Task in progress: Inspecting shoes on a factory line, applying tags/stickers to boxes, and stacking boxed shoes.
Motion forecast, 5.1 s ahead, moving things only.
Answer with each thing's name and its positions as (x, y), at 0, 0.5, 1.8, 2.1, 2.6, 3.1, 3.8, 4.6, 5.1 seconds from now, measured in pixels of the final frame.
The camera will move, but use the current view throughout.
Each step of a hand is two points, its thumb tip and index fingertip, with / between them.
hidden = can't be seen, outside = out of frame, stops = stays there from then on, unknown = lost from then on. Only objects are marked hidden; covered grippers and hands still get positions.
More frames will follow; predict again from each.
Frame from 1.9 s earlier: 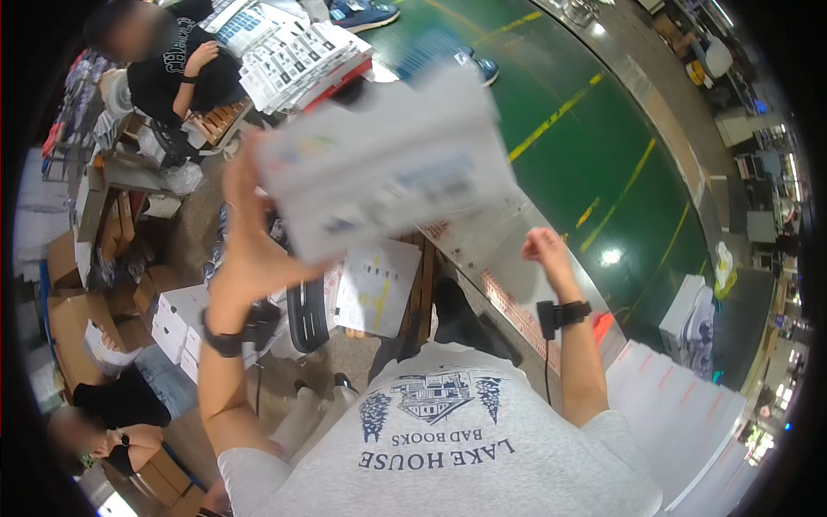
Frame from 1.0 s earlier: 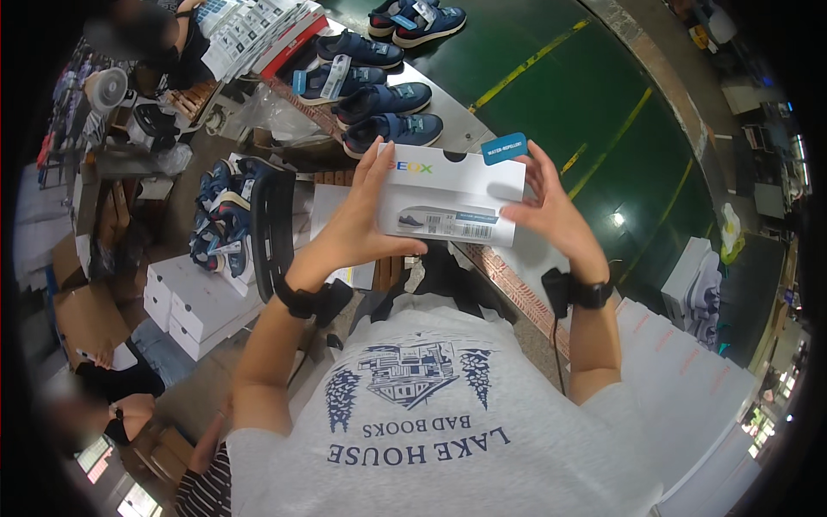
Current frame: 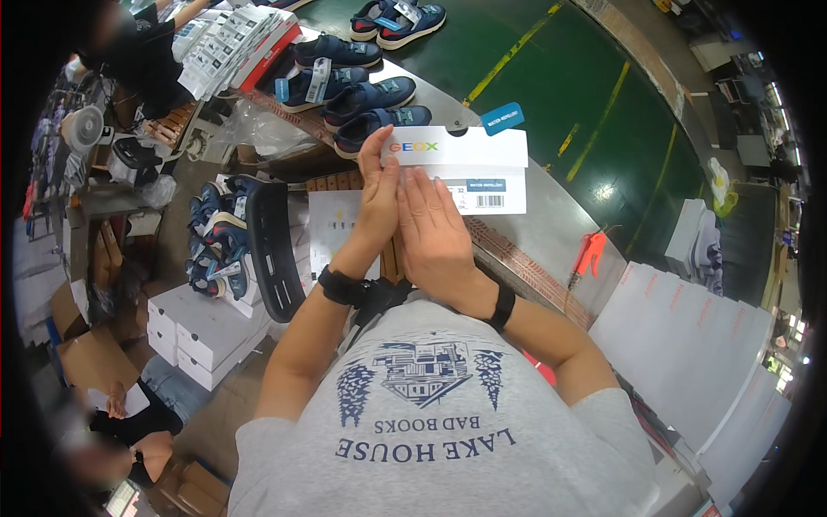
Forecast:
white GEOX shoe box: (459, 171) (460, 171) (457, 170) (457, 170) (457, 170) (457, 170) (457, 170) (459, 172) (286, 207)
teal water-repellent sticker: (501, 118) (501, 118) (490, 145) (490, 146) (491, 145) (492, 147) (491, 146) (495, 152) (319, 174)
left hand: (390, 159)/(389, 131) (404, 163)/(399, 129) (479, 140)/(467, 132) (479, 139)/(467, 130) (481, 140)/(466, 131) (481, 140)/(469, 130) (480, 141)/(468, 129) (368, 150)/(352, 135) (248, 247)/(256, 222)
right hand: (409, 228)/(410, 186) (560, 130)/(546, 127) (510, 144)/(509, 144) (510, 145)/(511, 144) (512, 145)/(511, 144) (513, 149)/(515, 146) (512, 151)/(513, 144) (511, 180)/(505, 133) (367, 212)/(336, 153)

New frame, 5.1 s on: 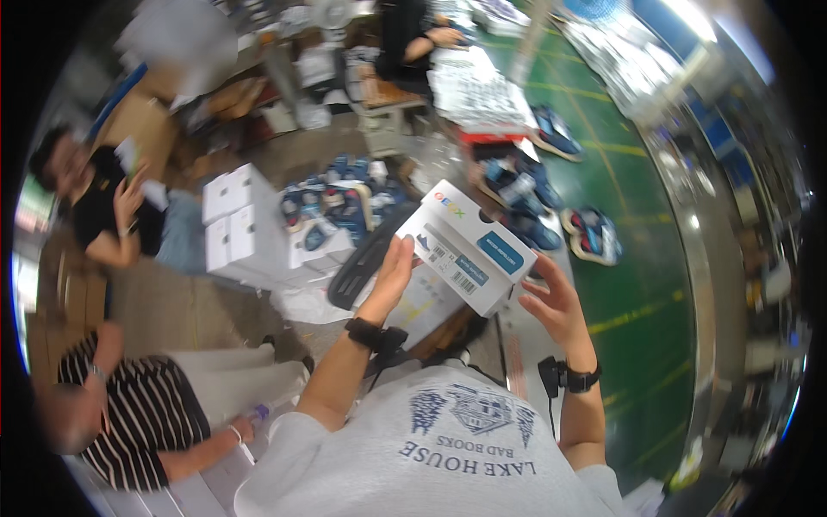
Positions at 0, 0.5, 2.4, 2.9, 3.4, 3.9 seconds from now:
white GEOX shoe box: (467, 248) (300, 221) (276, 209) (365, 210) (578, 345) (581, 349)
teal water-repellent sticker: (500, 252) (348, 209) (308, 205) (448, 233) (591, 371) (574, 375)
left hand: (406, 238)/(417, 228) (243, 218)/(272, 207) (245, 205)/(267, 196) (304, 219)/(314, 204) (534, 332)/(545, 303) (539, 328)/(546, 312)
right hand: (518, 301)/(530, 254) (327, 247)/(322, 204) (286, 220)/(281, 192) (433, 189)/(416, 189) (630, 362)/(613, 351) (563, 341)/(604, 336)

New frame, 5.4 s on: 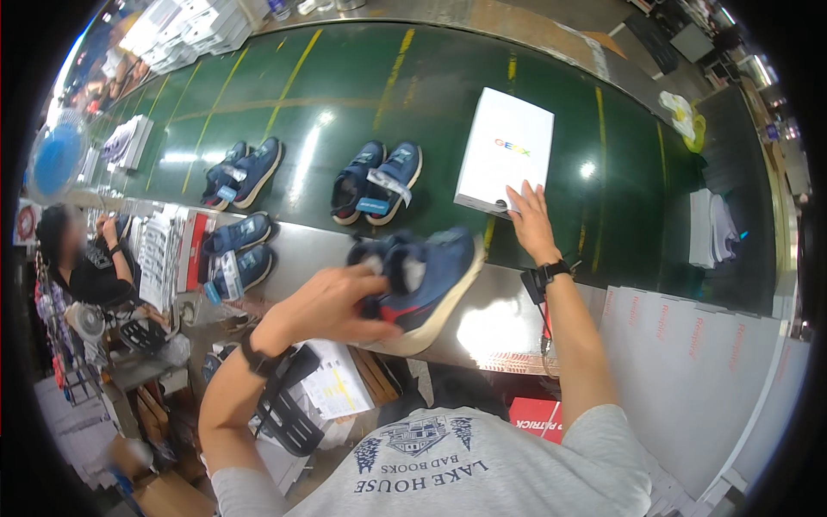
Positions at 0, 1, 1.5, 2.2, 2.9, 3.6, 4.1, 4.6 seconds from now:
white GEOX shoe box: (507, 151) (560, 223) stops
white GEOX shoe box: hidden (568, 488) (535, 482) (549, 451) (455, 372) (455, 372) (455, 372) (446, 359)
pair of navy sneakers: (413, 287) (522, 148) (572, 208) stops
white barcode label: (390, 185) (390, 185) (404, 183) (422, 181) (460, 366) (456, 390) (455, 391) (445, 385)
left hand: (391, 337)/(379, 298) (464, 183)/(465, 172) (419, 236)/(418, 223) (404, 168)/(397, 163) (405, 330)/(408, 318) (413, 366)/(417, 358) (411, 364)/(416, 356) (448, 392)/(474, 367)
right hand: (512, 213)/(510, 189) (616, 478)/(624, 471) (495, 491)/(534, 492) (578, 490)/(607, 465) (489, 367)/(506, 342) (491, 381)/(509, 376) (494, 373)/(506, 362) (512, 331)/(508, 304)

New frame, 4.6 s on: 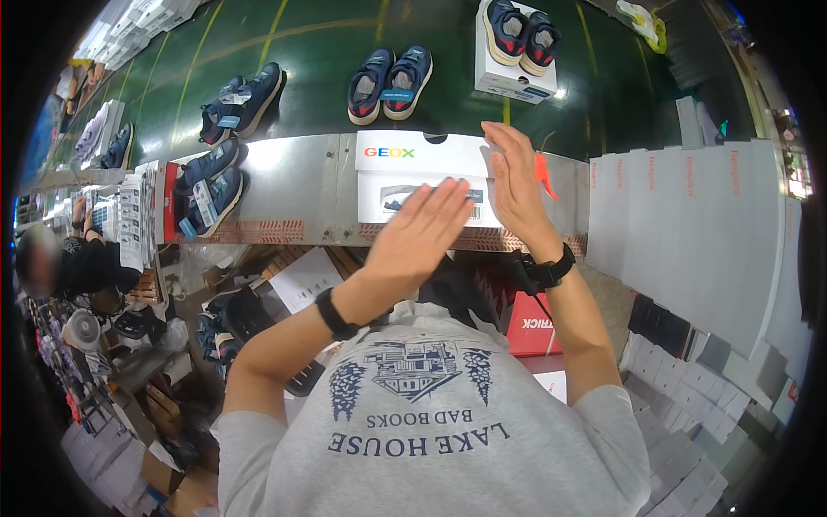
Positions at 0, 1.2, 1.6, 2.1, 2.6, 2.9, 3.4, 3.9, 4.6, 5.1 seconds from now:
white GEOX shoe box: (429, 178) (424, 179) (424, 179) (424, 179) (424, 179) (424, 179) (419, 173) (425, 173) (446, 176) (465, 97)
pair of navy sneakers: (390, 84) (390, 84) (390, 84) (390, 84) (390, 84) (390, 84) (390, 84) (390, 84) (416, 82) (405, 17)
teal water-repellent sticker: (397, 94) (420, 84) (466, 153) (458, 164) (454, 164) (455, 164) (450, 162) (466, 171) (489, 185) (513, 142)
white barcode label: (426, 200) (426, 200) (426, 200) (426, 200) (426, 200) (426, 200) (426, 200) (426, 200) (451, 193) (469, 135)
left hand: (442, 242)/(465, 203) (400, 192)/(394, 155) (443, 158)/(438, 156) (432, 164)/(428, 156) (430, 162)/(426, 154) (432, 161)/(428, 154) (399, 145)/(409, 128) (385, 134)/(397, 117) (417, 121)/(422, 104) (415, 21)/(407, 20)
right hand: (496, 154)/(486, 128) (433, 82)/(436, 88) (484, 160)/(489, 159) (475, 170)/(481, 169) (474, 171)/(479, 168) (474, 170)/(481, 166) (472, 155)/(472, 133) (411, 211)/(426, 134) (486, 201)/(491, 159) (508, 148)/(520, 113)

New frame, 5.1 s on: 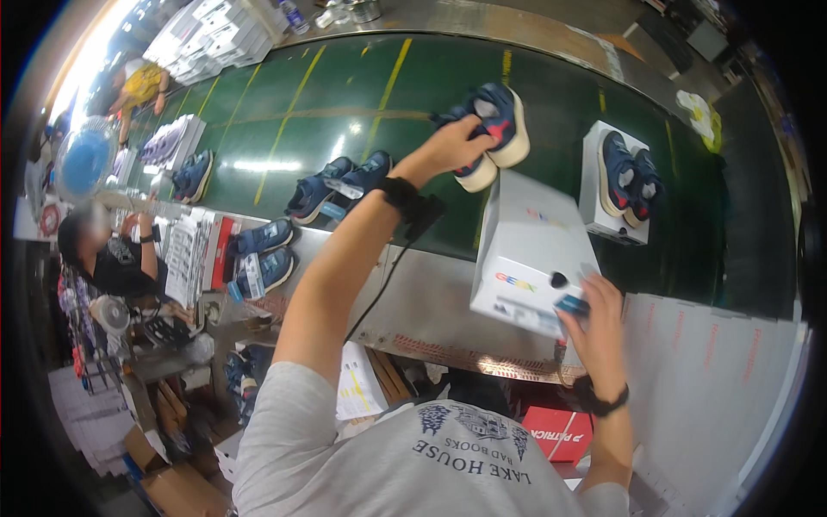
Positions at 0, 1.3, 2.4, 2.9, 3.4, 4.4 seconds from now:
white GEOX shoe box: (534, 255) (588, 192) stops
white GEOX shoe box: hidden (539, 499) (482, 339) (458, 336) (458, 336) (441, 329)
pair of navy sneakers: (485, 133) (596, 183) stops
teal water-repellent sticker: (572, 306) (600, 240) stops
white barcode label: (344, 189) hidden (396, 215) (451, 378) (447, 387) (439, 393)
left hand: (494, 141)/(486, 134) (473, 308)/(483, 281) (347, 210)/(350, 201) (409, 335)/(412, 322) (411, 338)/(415, 329) (466, 379)/(489, 352)
right hand: (565, 315)/(586, 281) (507, 492)/(535, 499) (499, 350)/(510, 312) (499, 372)/(513, 370) (498, 377)/(513, 375) (507, 324)/(502, 295)

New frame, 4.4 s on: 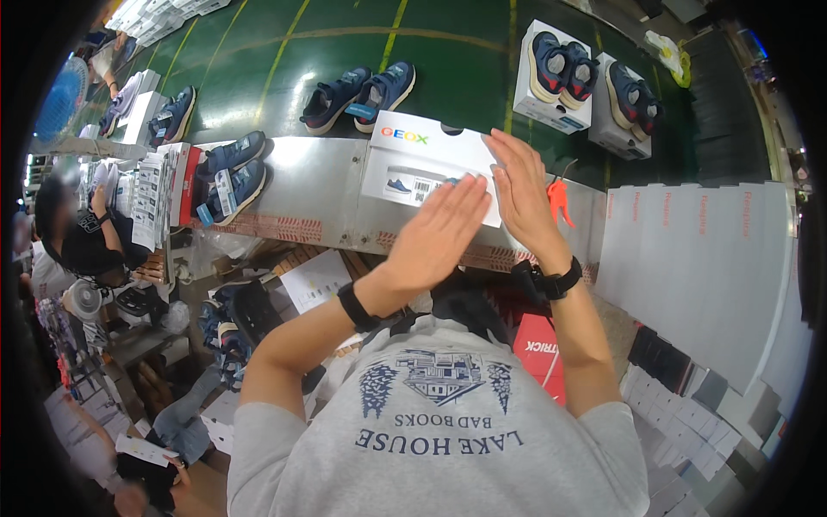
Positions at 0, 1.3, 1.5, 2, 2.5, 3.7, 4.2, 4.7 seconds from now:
white GEOX shoe box: (434, 168) (459, 177) (459, 177) (459, 177) (459, 177) (441, 159) (492, 92) (494, 59)
pair of navy sneakers: (359, 98) (359, 98) (359, 98) (359, 98) (359, 98) (359, 98) (390, 104) (395, 78)
teal water-repellent sticker: (362, 111) (478, 142) (491, 171) (485, 176) (480, 179) (482, 175) (547, 129) hidden
white barcode label: (426, 189) (426, 189) (426, 189) (426, 189) (426, 189) (426, 189) (492, 113) hidden
left hand: (462, 235)/(483, 197) (452, 130)/(454, 125) (469, 164)/(469, 160) (460, 176)/(463, 166) (453, 178)/(457, 169) (415, 138)/(425, 123) (354, 128)/(360, 120) (399, 93)/(389, 82)
right hand: (498, 168)/(490, 138) (516, 171)/(516, 156) (509, 184)/(516, 183) (504, 182)/(511, 186) (500, 183)/(504, 185) (423, 212)/(440, 156) (530, 139)/(553, 111) (519, 123)/(503, 99)

